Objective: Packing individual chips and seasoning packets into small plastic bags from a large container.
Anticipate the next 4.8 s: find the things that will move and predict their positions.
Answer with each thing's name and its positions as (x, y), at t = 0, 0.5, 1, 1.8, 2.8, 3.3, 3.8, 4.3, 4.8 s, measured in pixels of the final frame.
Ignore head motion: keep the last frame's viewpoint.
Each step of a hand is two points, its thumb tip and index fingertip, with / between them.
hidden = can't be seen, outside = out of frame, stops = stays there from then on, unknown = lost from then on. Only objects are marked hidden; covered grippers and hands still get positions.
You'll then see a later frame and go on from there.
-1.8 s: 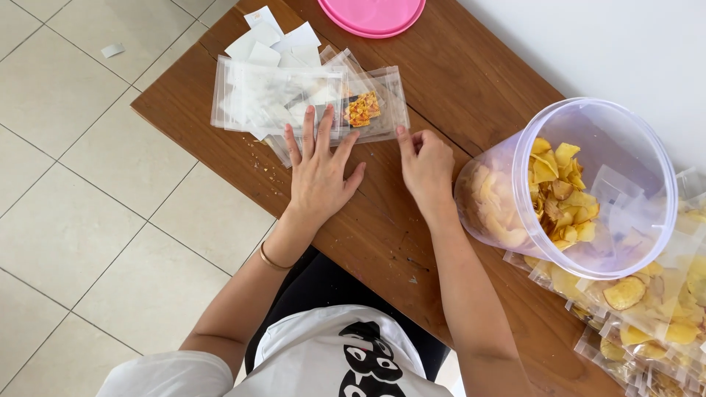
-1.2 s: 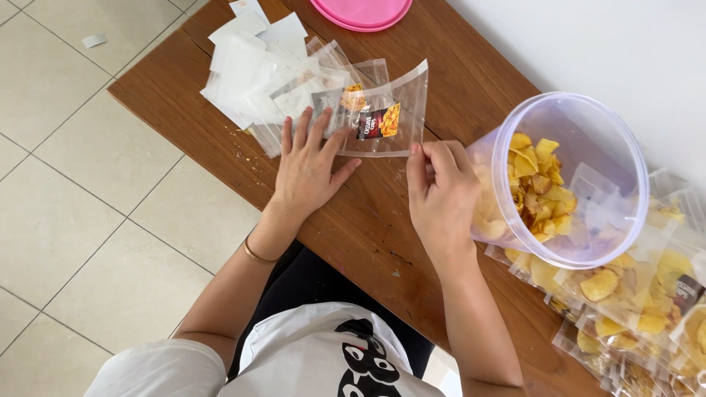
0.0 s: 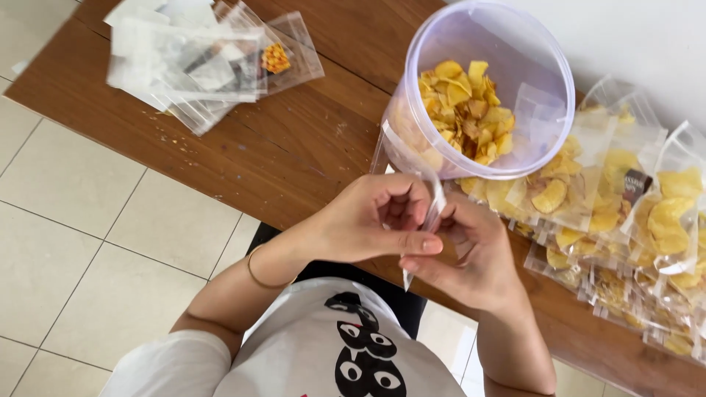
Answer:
clear zip bag with cassava chips label: (410, 198) (440, 192) (402, 161) (415, 145) (396, 180) (392, 185) (388, 143) (385, 145) (378, 142)
pale yellow chip: hidden hidden hidden hidden hidden hidden (458, 92) (476, 82) (463, 147)
left hand: (440, 244)/(423, 218) (464, 235)/(455, 217) (430, 216)/(409, 220) (422, 194)/(410, 203) (429, 195)/(459, 197) (435, 208)/(426, 197) (422, 175)/(403, 130) (425, 180)/(409, 125) (438, 152)/(410, 124)
right hand: (389, 263)/(420, 234) (434, 251)/(449, 224) (418, 221)/(424, 209) (442, 197)/(444, 202) (430, 228)/(437, 212) (417, 259)/(422, 221) (475, 107)/(456, 79) (485, 77)/(481, 79) (478, 148)/(473, 141)

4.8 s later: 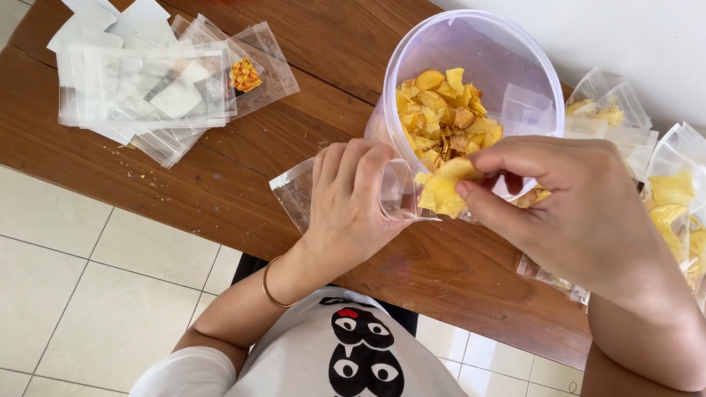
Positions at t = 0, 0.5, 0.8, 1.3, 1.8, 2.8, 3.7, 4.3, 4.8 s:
clear zip bag with cassava chips label: (353, 193) (366, 192) (369, 192) (374, 196) (363, 190) (373, 192) (375, 204) stops
pale yellow chip: (447, 187) (428, 185) (423, 198) (412, 192) (376, 188) (403, 190) hidden hidden hidden
left hand: (421, 184)/(389, 158) (444, 200)/(394, 156) (443, 200)/(395, 157) (437, 194)/(394, 158) (409, 219)/(369, 146) (427, 199)/(393, 154) (446, 213)/(393, 165) (424, 212)/(399, 174) (428, 215)/(403, 171)
right hand: (463, 189)/(457, 181) (424, 205)/(435, 166) (420, 196)/(423, 167) (450, 190)/(452, 119) (450, 116)/(439, 98) (442, 169)/(462, 154) (424, 206)/(428, 181) (457, 130)/(460, 99) (459, 157)/(456, 124)

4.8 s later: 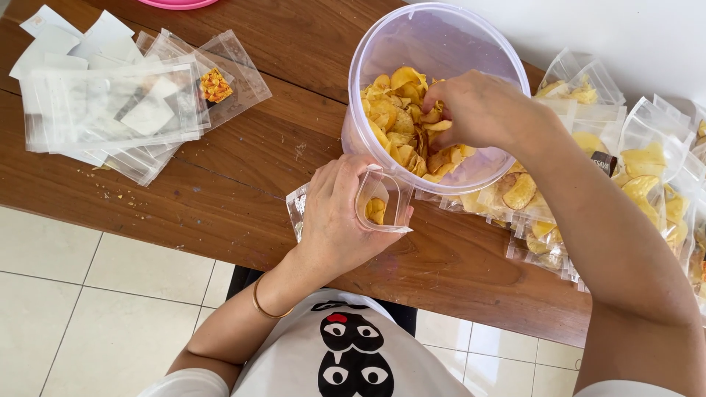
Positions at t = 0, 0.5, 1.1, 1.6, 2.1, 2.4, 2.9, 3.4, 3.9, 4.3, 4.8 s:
clear zip bag with cassava chips label: (356, 203) (358, 203) (360, 208) (357, 211) (362, 210) (363, 208) (362, 208) (360, 209) (374, 209) (354, 204) (366, 199)
small bunch of golden chips: (437, 119) (445, 120) (464, 113) (438, 199) (417, 206) (407, 208) (385, 211) hidden hidden hidden hidden
left hand: (407, 209)/(376, 168) (407, 207)/(377, 166) (411, 217)/(384, 170) (436, 219)/(388, 170) (433, 215)/(381, 168) (424, 214)/(381, 168) (409, 208)/(373, 165) (405, 211)/(401, 172) (419, 216)/(404, 180) (377, 204)/(361, 171) (391, 201)/(380, 165)
right hand: (436, 149)/(430, 117) (441, 134)/(464, 137) (454, 124)/(456, 117) (425, 216)/(427, 196) (414, 225)/(410, 196) (420, 224)/(406, 204) (402, 221)/(396, 210) (396, 239)/(407, 261) (390, 257)/(371, 259) (417, 121)/(429, 121) (408, 139)/(414, 140)

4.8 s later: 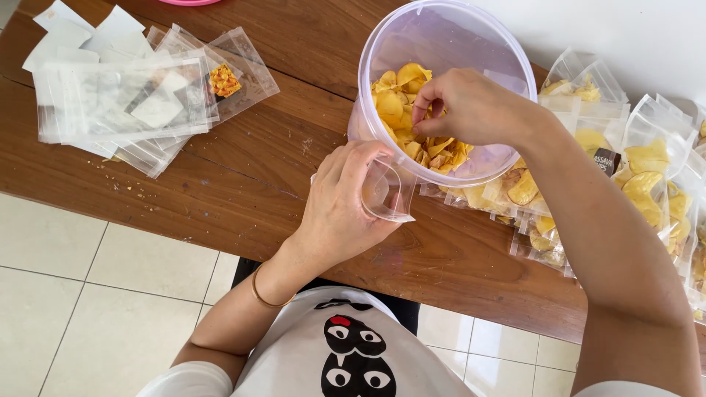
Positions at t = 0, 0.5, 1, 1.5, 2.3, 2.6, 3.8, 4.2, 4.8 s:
clear zip bag with cassava chips label: (375, 190) (374, 185) (371, 187) (374, 199) (378, 190) (384, 193) (386, 200) (396, 216) (414, 223)
round yellow chip: hidden (416, 99) (426, 196) (402, 195) (374, 194) (379, 196) hidden hidden (414, 221)
left hand: (398, 192)/(389, 155) (394, 192)/(384, 150) (423, 198)/(393, 153) (419, 197)/(395, 162) (399, 203)/(383, 165) (407, 203)/(389, 165) (412, 201)/(389, 163) (441, 216)/(406, 174) (430, 194)/(434, 176)
right hand: (414, 133)/(420, 134) (434, 112)/(418, 96) (449, 206)/(436, 85) (396, 192)/(368, 131) (432, 151)/(414, 130) (435, 168)/(394, 125) (461, 208)/(472, 204) (404, 213)/(407, 217) (467, 190)/(499, 161)

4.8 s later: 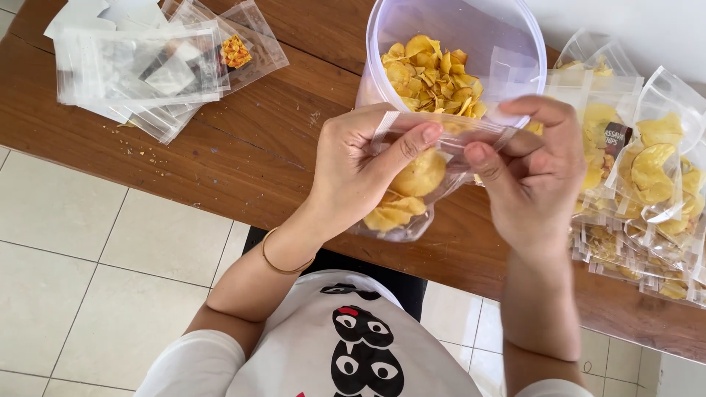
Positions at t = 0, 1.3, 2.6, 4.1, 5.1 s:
clear zip bag with cassava chips label: (419, 174) (504, 224) outside hidden hidden
clear zip bag with cassava chips label: (228, 54) (228, 54) (228, 54) (228, 54) (335, 135)
round yellow chip: (419, 172) (510, 221) hidden hidden hidden
left hand: (435, 138)/(440, 124) (508, 189)/(515, 151) (699, 279)/outside (241, 105)/(190, 58) (307, 191)/(299, 200)
right hand: (473, 143)/(506, 109) (591, 212)/(533, 210) outside (293, 68)/(301, 45) (385, 161)/(391, 168)

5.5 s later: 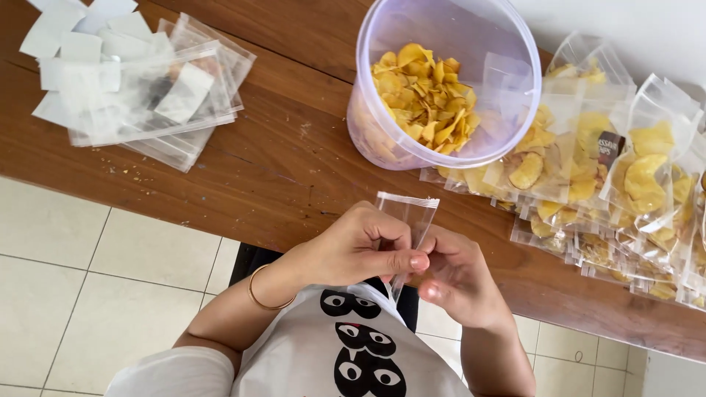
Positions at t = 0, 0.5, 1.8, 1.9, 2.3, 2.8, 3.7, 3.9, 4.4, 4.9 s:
clear zip bag with cassava chips label: (403, 237) (420, 237) (421, 246) (412, 239) (377, 243) (406, 211) (414, 232) (416, 232) (412, 222) (382, 171)
left hand: (430, 263)/(402, 278) (451, 259)/(422, 273) (432, 239)/(405, 270) (410, 233)/(393, 270) (344, 228)/(344, 253) (292, 135)/(284, 168) (435, 290)/(412, 266) (434, 292)/(423, 271) (440, 262)/(419, 269) (409, 213)/(389, 224)
right hand: (415, 294)/(412, 278) (417, 272)/(445, 279) (419, 280)/(432, 284) (437, 289)/(450, 286) (498, 239)/(444, 214) (473, 240)/(469, 229) (428, 274)/(426, 218) (433, 280)/(435, 217) (414, 291)/(432, 218) (408, 219)/(408, 196)

